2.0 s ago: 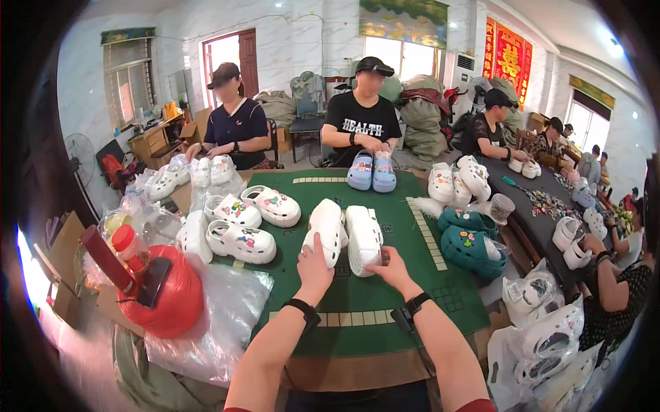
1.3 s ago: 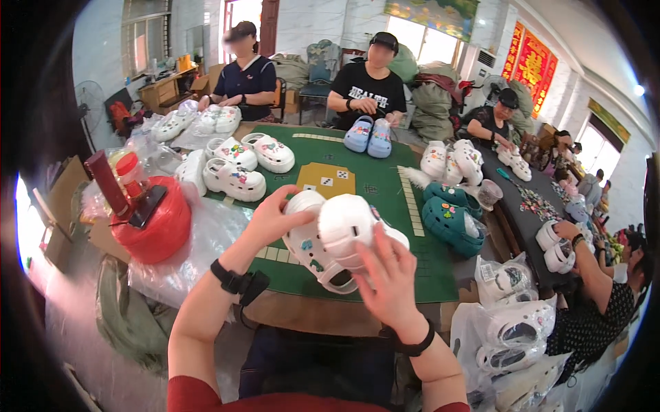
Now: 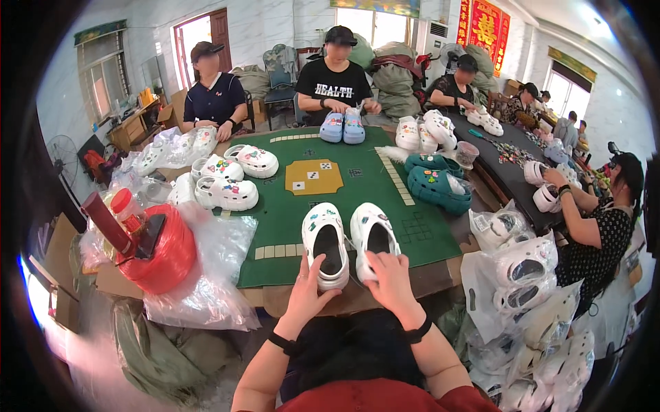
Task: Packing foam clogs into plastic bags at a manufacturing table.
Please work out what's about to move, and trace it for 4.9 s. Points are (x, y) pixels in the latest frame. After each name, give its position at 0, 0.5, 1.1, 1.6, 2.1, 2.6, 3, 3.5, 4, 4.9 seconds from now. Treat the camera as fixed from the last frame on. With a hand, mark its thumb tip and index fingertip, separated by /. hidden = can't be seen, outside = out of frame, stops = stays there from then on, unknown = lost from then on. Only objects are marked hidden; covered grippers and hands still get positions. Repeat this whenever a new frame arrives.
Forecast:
clear plastic bag: (211, 263) (211, 263) (221, 258) (224, 266) (218, 262) (221, 255) (217, 250) (255, 218) (291, 238) (288, 232)
left hand: (340, 292)/(325, 257) (338, 295)/(319, 261) (227, 273)/(208, 261) (202, 275)/(203, 269) (211, 272)/(207, 265) (241, 288)/(209, 264) (234, 296)/(204, 274) (244, 284)/(230, 260) (289, 281)/(283, 279) (269, 256)/(276, 254)
right hand: (368, 280)/(369, 253) (361, 284)/(354, 259) (366, 280)/(362, 254) (275, 286)/(272, 279) (214, 265)/(226, 274) (238, 231)/(242, 238) (231, 218)/(233, 228) (308, 164)/(307, 166) (381, 199)/(368, 207) (352, 243)/(368, 231)

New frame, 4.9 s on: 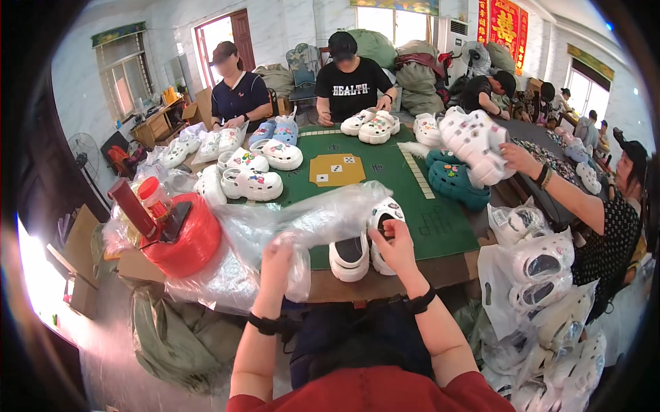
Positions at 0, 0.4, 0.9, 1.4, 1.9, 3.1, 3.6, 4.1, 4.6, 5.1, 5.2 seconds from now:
white foam clog with charms: (349, 247) (352, 239) (441, 273) (411, 295) (389, 297) (340, 249) (358, 259) (349, 240) (327, 259) (324, 242) (318, 242)
white foam clog with charms: (387, 233) (392, 230) (471, 258) (431, 229) (426, 265) (384, 240) (398, 245) (393, 233) (372, 241) (366, 230) (364, 228)
clear plastic bag: (309, 221) (320, 165) (363, 219) (365, 207) (370, 208) (368, 238) (373, 235) (348, 245) (349, 267) (340, 232) (340, 232)
left hand: (289, 243)/(296, 241) (322, 194)/(319, 179) (368, 265)/(376, 248) (368, 228)/(361, 223) (370, 239)/(371, 236) (387, 303)/(398, 297) (333, 286)/(340, 267) (318, 302)/(328, 290) (299, 278)/(279, 249) (323, 250)/(297, 220) (332, 267)/(310, 234)
right hand: (370, 232)/(386, 222) (371, 237)/(382, 235) (463, 277)/(463, 268) (448, 306)/(442, 286) (413, 296)/(418, 286) (367, 263)/(379, 258) (376, 257)/(389, 254) (369, 243)/(382, 242) (346, 260)/(358, 254) (346, 245)/(357, 228) (353, 259)/(360, 236)

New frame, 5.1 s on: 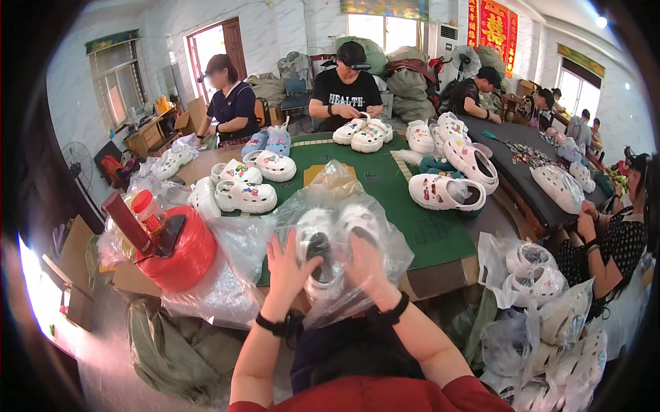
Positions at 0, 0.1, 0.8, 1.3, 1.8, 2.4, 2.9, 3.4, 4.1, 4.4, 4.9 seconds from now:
white foam clog with charms: (319, 252) (313, 253) (323, 255) (315, 252) (308, 235) (319, 235) (319, 235) (319, 235) (323, 240) (328, 239) (323, 238)
white foam clog with charms: (361, 239) (359, 238) (371, 246) (365, 245) (347, 222) (365, 229) stops
clear plastic bag: (335, 242) (335, 243) (344, 234) (338, 238) (338, 244) (352, 252) (346, 255) (347, 261) (341, 253) (357, 257) (350, 255)
left hand: (318, 260)/(291, 231) (328, 278)/(305, 246) (374, 305)/(363, 272) (372, 287)/(362, 259) (355, 246)/(346, 229) (314, 307)/(300, 291) (304, 316)/(303, 290) (284, 328)/(282, 310) (334, 301)/(322, 269) (339, 313)/(324, 270) (338, 325)/(316, 275)
right hand: (341, 255)/(351, 237) (349, 269)/(355, 246) (413, 284)/(423, 270) (387, 270)/(388, 261) (403, 306)/(395, 300) (380, 323)/(374, 315) (330, 289)/(319, 272) (384, 357)/(363, 340) (353, 292)/(378, 260) (361, 267)/(390, 230) (328, 282)/(341, 244)

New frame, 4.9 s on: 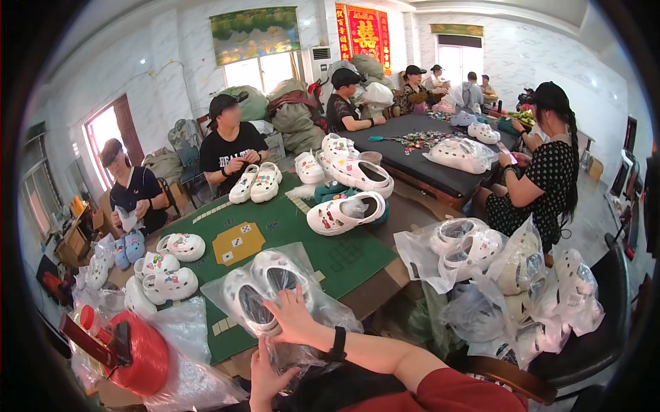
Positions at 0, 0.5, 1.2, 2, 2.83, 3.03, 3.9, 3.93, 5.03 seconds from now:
white foam clog with charms: (249, 303) (251, 305) (253, 309) (321, 287) (417, 212) (416, 212) (408, 212) stops
white foam clog with charms: (283, 281) (284, 283) (284, 282) (359, 266) (447, 208) (435, 211) stops
clear plastic bag: (278, 309) (279, 311) (279, 312) (343, 300) (428, 224) (415, 226) stops
white clog with red charms: (345, 213) (345, 213) (345, 213) (345, 213) (345, 213) (345, 213) (318, 236) (313, 241) (267, 314)
white clog with pastel charms: (361, 176) (361, 176) (361, 176) (361, 176) (361, 176) (361, 176) (356, 194) (350, 198) (302, 292)
clear plastic bag: (356, 208) (356, 208) (356, 208) (356, 208) (356, 208) (356, 208) (324, 226) (318, 231) (275, 316)
left hand: (300, 373)/(258, 337) (285, 369)/(252, 339) (287, 371)/(256, 342) (286, 368)/(251, 339) (288, 369)/(261, 343) (287, 369)/(261, 342) (289, 366)/(264, 342) (289, 365)/(264, 341) (304, 351)/(277, 333)
right hand: (272, 339)/(267, 302) (276, 343)/(267, 308) (279, 344)/(270, 315) (346, 324)/(358, 294) (416, 226)/(426, 208) (395, 205)/(400, 188) (340, 217)/(348, 209) (337, 222)/(345, 214) (334, 328)/(326, 284)

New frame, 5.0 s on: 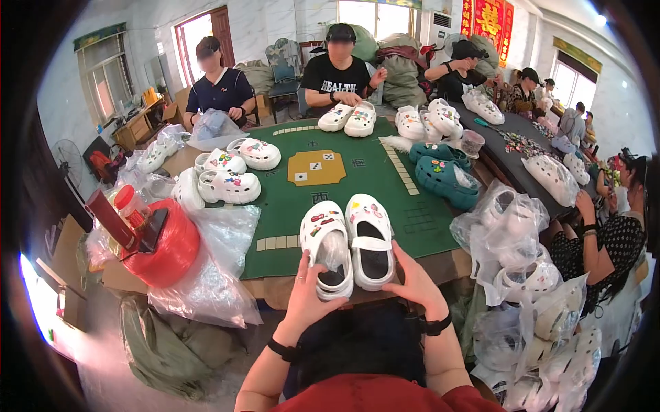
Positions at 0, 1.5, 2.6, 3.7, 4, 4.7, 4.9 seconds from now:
clear plastic bag: (332, 252) (351, 281) (330, 288) (284, 266) (302, 268) (308, 259) (288, 265)
left hand: (343, 299)/(325, 271) (335, 318)/(310, 261) (235, 280)/(240, 275) (298, 308)/(294, 308) (250, 300)/(245, 303) (273, 295)/(272, 289) (237, 279)/(243, 276)
right hand: (382, 288)/(395, 241) (394, 273)/(395, 268) (412, 270)/(411, 252) (320, 318)/(326, 283) (365, 269)/(370, 257) (355, 282)/(361, 253) (358, 278)/(366, 249)

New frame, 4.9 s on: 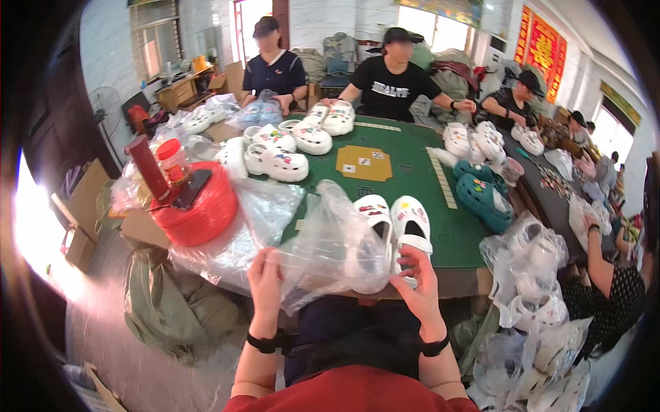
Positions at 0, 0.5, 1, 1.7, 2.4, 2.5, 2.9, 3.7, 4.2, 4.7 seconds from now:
white clog with red charms: (369, 242) (374, 240) (388, 243) (479, 312) (430, 308) (421, 313) (425, 303) (408, 307) (391, 289) (395, 275)
white clog with pastel charms: (410, 235) (414, 236) (422, 235) (446, 231) (446, 263) (442, 270) (452, 268) (441, 267) (432, 260) (440, 262)
clear plastic bag: (328, 250) (334, 238) (344, 230) (407, 235) (413, 206) (409, 205) (403, 201) (393, 213) (381, 209) (396, 237)
left hand: (273, 254)/(279, 252) (272, 224)/(279, 217) (284, 206)/(289, 200) (375, 190)/(377, 184) (377, 213)/(377, 220) (383, 220)/(383, 224) (381, 233)/(382, 226) (396, 272)/(411, 261) (391, 285)/(401, 266) (390, 300)/(403, 289)
right hand: (394, 274)/(407, 249) (384, 265)/(407, 251) (406, 250)/(411, 241) (467, 348)/(470, 331) (450, 317)/(447, 299) (445, 321)/(441, 302) (445, 312)/(444, 294) (422, 307)/(425, 290) (411, 298)/(416, 281) (410, 293)/(415, 281)

